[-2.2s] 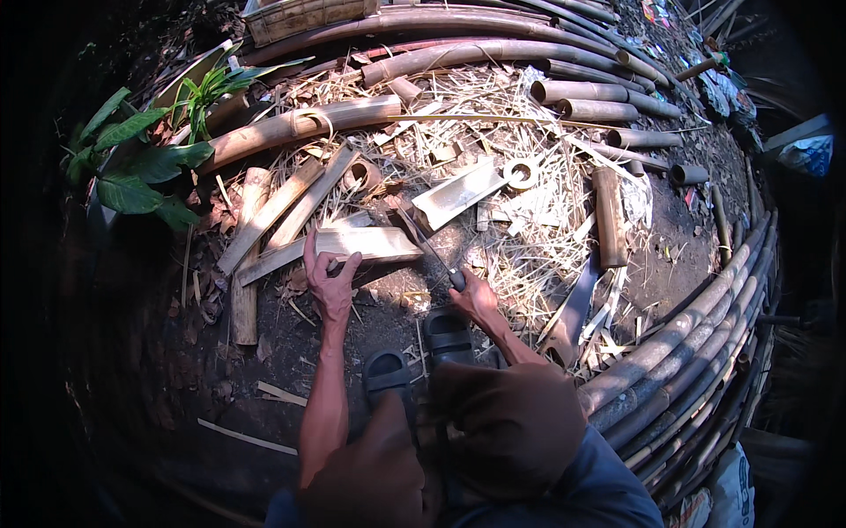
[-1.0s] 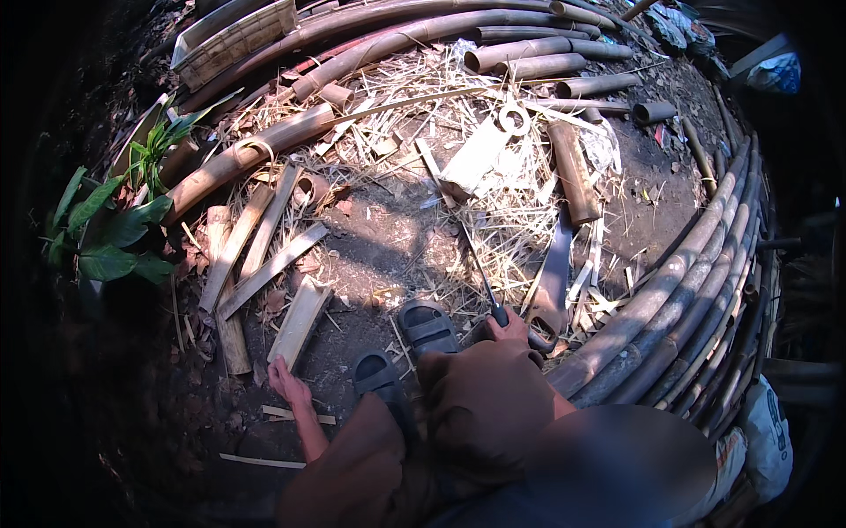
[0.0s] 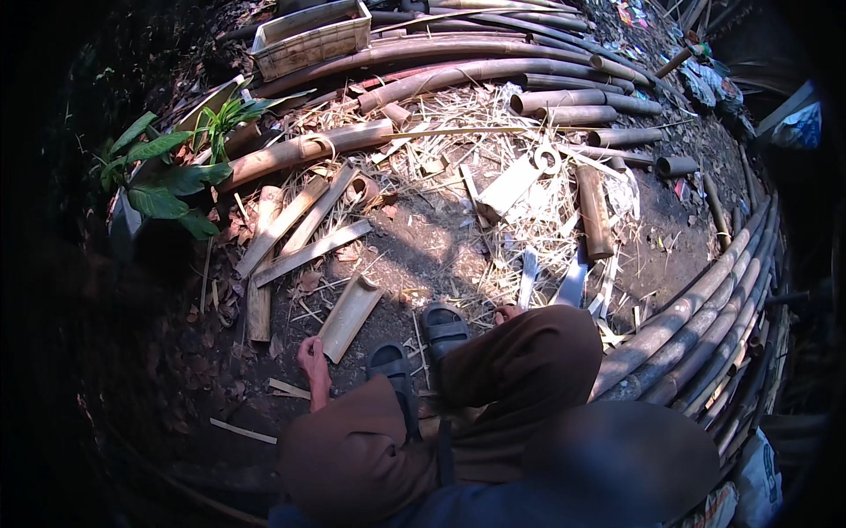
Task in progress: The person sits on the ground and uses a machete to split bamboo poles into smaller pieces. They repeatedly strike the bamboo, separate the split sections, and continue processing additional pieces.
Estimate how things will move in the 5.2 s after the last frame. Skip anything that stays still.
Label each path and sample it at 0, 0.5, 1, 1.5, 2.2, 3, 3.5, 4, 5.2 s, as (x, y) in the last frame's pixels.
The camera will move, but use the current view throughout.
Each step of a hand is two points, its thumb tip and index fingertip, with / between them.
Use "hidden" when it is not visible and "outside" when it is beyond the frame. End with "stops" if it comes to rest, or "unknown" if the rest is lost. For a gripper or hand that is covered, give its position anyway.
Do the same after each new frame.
short half-split bamboo section: (349, 318) (340, 326) (345, 324) (323, 324) (298, 338) (305, 332) stops
narrow bamboo strip: (473, 194) (467, 191) (522, 195) (549, 195) (557, 205) stops
left hand: (318, 341)/(318, 338) (320, 364)/(308, 355) (329, 332)/(324, 324) (305, 336)/(302, 329) (288, 351)/(290, 345) (262, 407)/(274, 372) (345, 371)/(337, 340) (394, 374)/(381, 306) (351, 288)/(347, 281)
right hand: (497, 317)/(498, 317) (471, 226)/(478, 230) (518, 212)/(512, 229) (540, 212)/(532, 226) (653, 323)/(648, 325) (582, 334)/(580, 331) (596, 352)/(597, 345) (554, 373)/(563, 361) (650, 490)/(638, 495)

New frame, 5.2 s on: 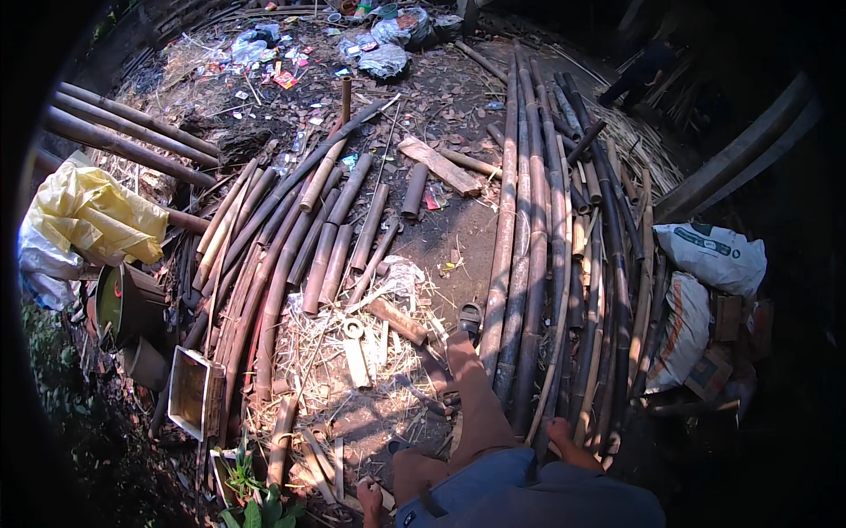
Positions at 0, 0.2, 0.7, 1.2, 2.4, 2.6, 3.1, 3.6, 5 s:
flat wooden plank: (440, 165) (440, 165) (440, 165) (440, 165) (442, 144) (430, 166) (416, 306) (340, 398) (340, 398)
left hand: (375, 486)/(371, 483) (383, 474)/(380, 474) (429, 240)/(425, 237) (450, 227)/(445, 227) (479, 165)/(471, 179) (468, 162)/(462, 179) (421, 291)/(423, 296) (379, 343)/(385, 367) (450, 280)/(452, 287)
right hand: (547, 422)/(548, 424) (552, 400)/(554, 403) (487, 203)/(486, 205) (492, 214)/(495, 217) (458, 138)/(458, 146) (473, 154)/(459, 155) (412, 213)/(406, 216) (433, 219)/(432, 219) (518, 177)/(522, 181)

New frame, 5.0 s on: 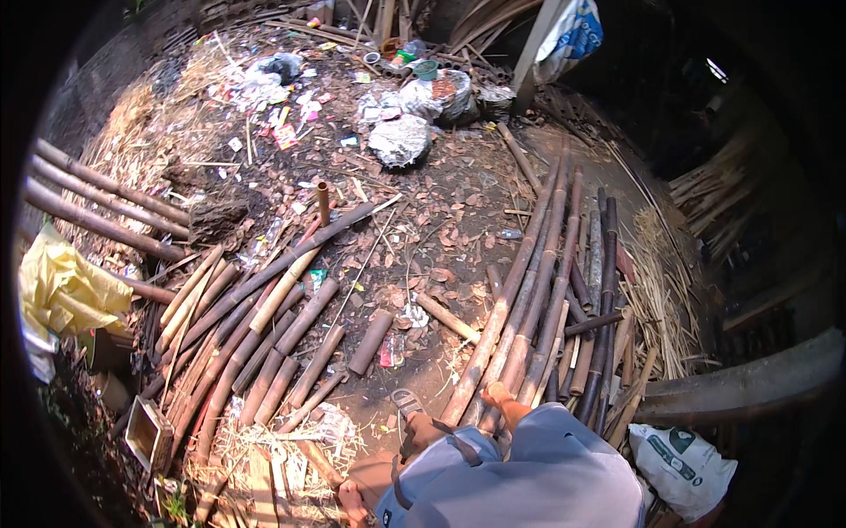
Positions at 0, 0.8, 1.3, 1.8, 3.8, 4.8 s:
flat wooden plank: (262, 484) (262, 484) (262, 484) (262, 484) (271, 487) (275, 506)
left hand: (350, 479)/(352, 482) outside outside outside (281, 518)/(262, 507) outside
right hand: (480, 390)/(485, 390) (294, 469)/(298, 465) (289, 491)/(288, 487) outside outside outside

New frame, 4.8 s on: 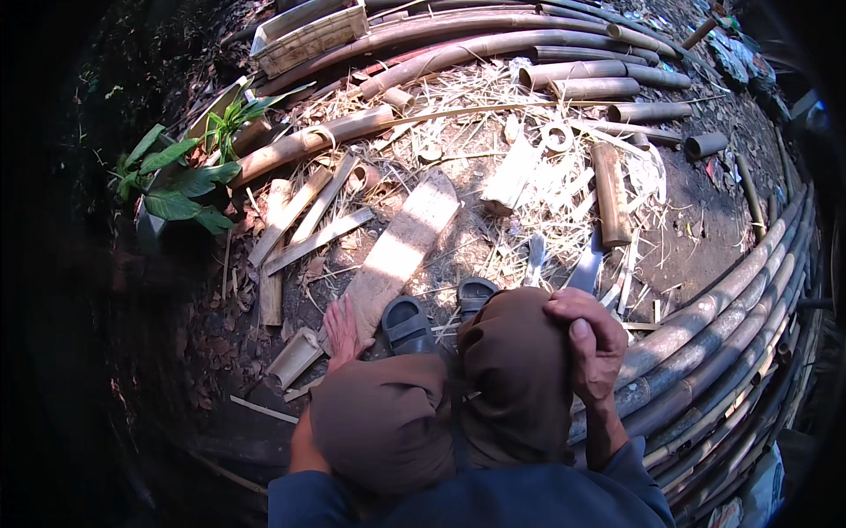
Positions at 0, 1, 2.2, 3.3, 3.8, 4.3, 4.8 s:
machete with black handle: (534, 264) (534, 264) (384, 249) (440, 289) (463, 244) (410, 207) (368, 213)
wide half-split bamboo section: (510, 177) (394, 220) (314, 277) (321, 263) (330, 260) (354, 227) (361, 232)
left hand: (367, 342)/(342, 297) (335, 230)/(387, 215) (317, 223)/(329, 222) (348, 209)/(353, 214) (331, 213)/(345, 194) (391, 223)/(384, 210) (394, 236)/(392, 229)
right hand: (563, 323)/(554, 304) (497, 296)/(509, 278) (428, 346)/(429, 319) (476, 319)/(484, 310) (480, 307)/(491, 308) (438, 267)/(445, 256) (405, 261)/(410, 255)

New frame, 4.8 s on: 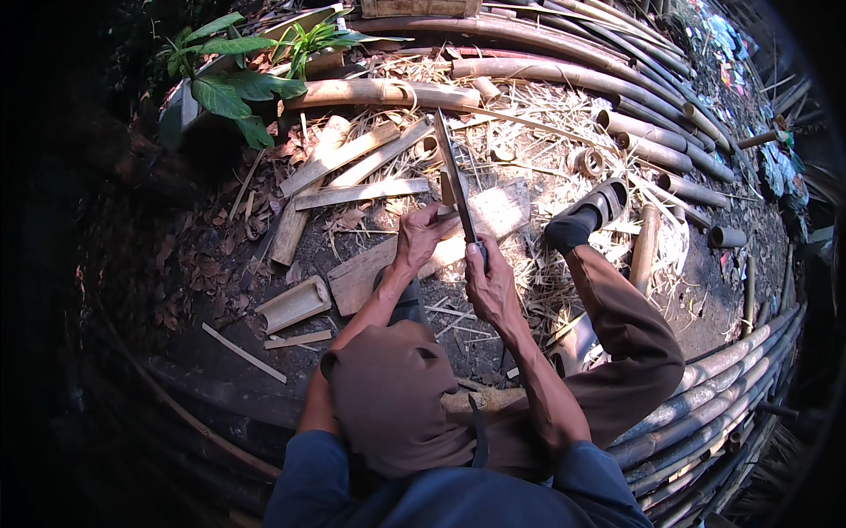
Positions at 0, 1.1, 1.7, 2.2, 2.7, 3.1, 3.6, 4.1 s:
machete with black handle: (457, 189) (471, 174) (473, 186) (464, 210) (472, 182) (424, 167) (457, 176) (468, 187)
wide half-split bamboo section: (451, 205) (470, 192) (463, 199) (448, 218) (453, 195) (422, 182) (445, 190) (454, 196)
left hand: (454, 220)/(453, 213) (466, 228)/(460, 210) (454, 256)/(439, 221) (451, 262)/(432, 230) (467, 220)/(458, 208) (430, 212)/(426, 199) (451, 213)/(430, 218) (457, 226)/(451, 218)
right hand: (472, 248)/(472, 244) (487, 250)/(498, 245) (488, 245)/(497, 249) (489, 256)/(500, 259) (509, 233)/(513, 225) (468, 246)/(476, 239) (492, 232)/(497, 224) (489, 251)/(496, 250)

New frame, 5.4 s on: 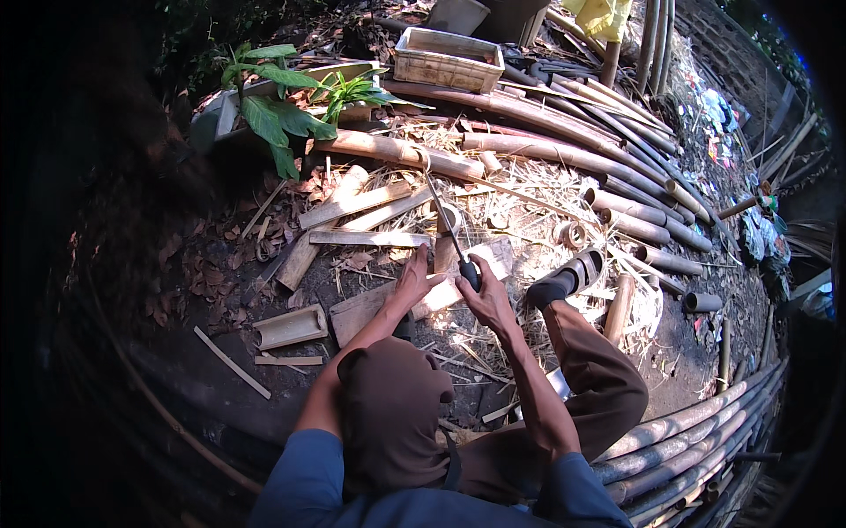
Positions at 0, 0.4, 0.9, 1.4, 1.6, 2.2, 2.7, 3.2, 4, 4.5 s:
machete with black handle: (451, 230) (503, 185) (491, 187) (475, 208) (646, 113) (485, 190) (453, 271) (471, 251) (399, 289) (419, 282)
wide half-split bamboo section: (447, 238) (479, 178) (471, 197) (463, 221) (539, 84) (460, 192) (444, 234) (417, 254) (400, 288) (397, 266)
left hand: (443, 275)/(426, 245) (465, 212)/(460, 203) (384, 303)/(382, 292) (359, 320)/(358, 315) (348, 349)/(347, 345) (343, 355)/(341, 349) (456, 258)/(447, 227) (409, 243)/(406, 234) (384, 284)/(383, 282) (387, 251)/(384, 244)
right hand: (462, 277)/(472, 256) (504, 274)/(511, 257) (502, 264)/(499, 261) (489, 266)/(489, 271) (608, 237)/(575, 216) (492, 273)/(484, 276) (448, 292)/(456, 290) (477, 290)/(489, 280) (416, 345)/(425, 328) (423, 330)/(431, 319)

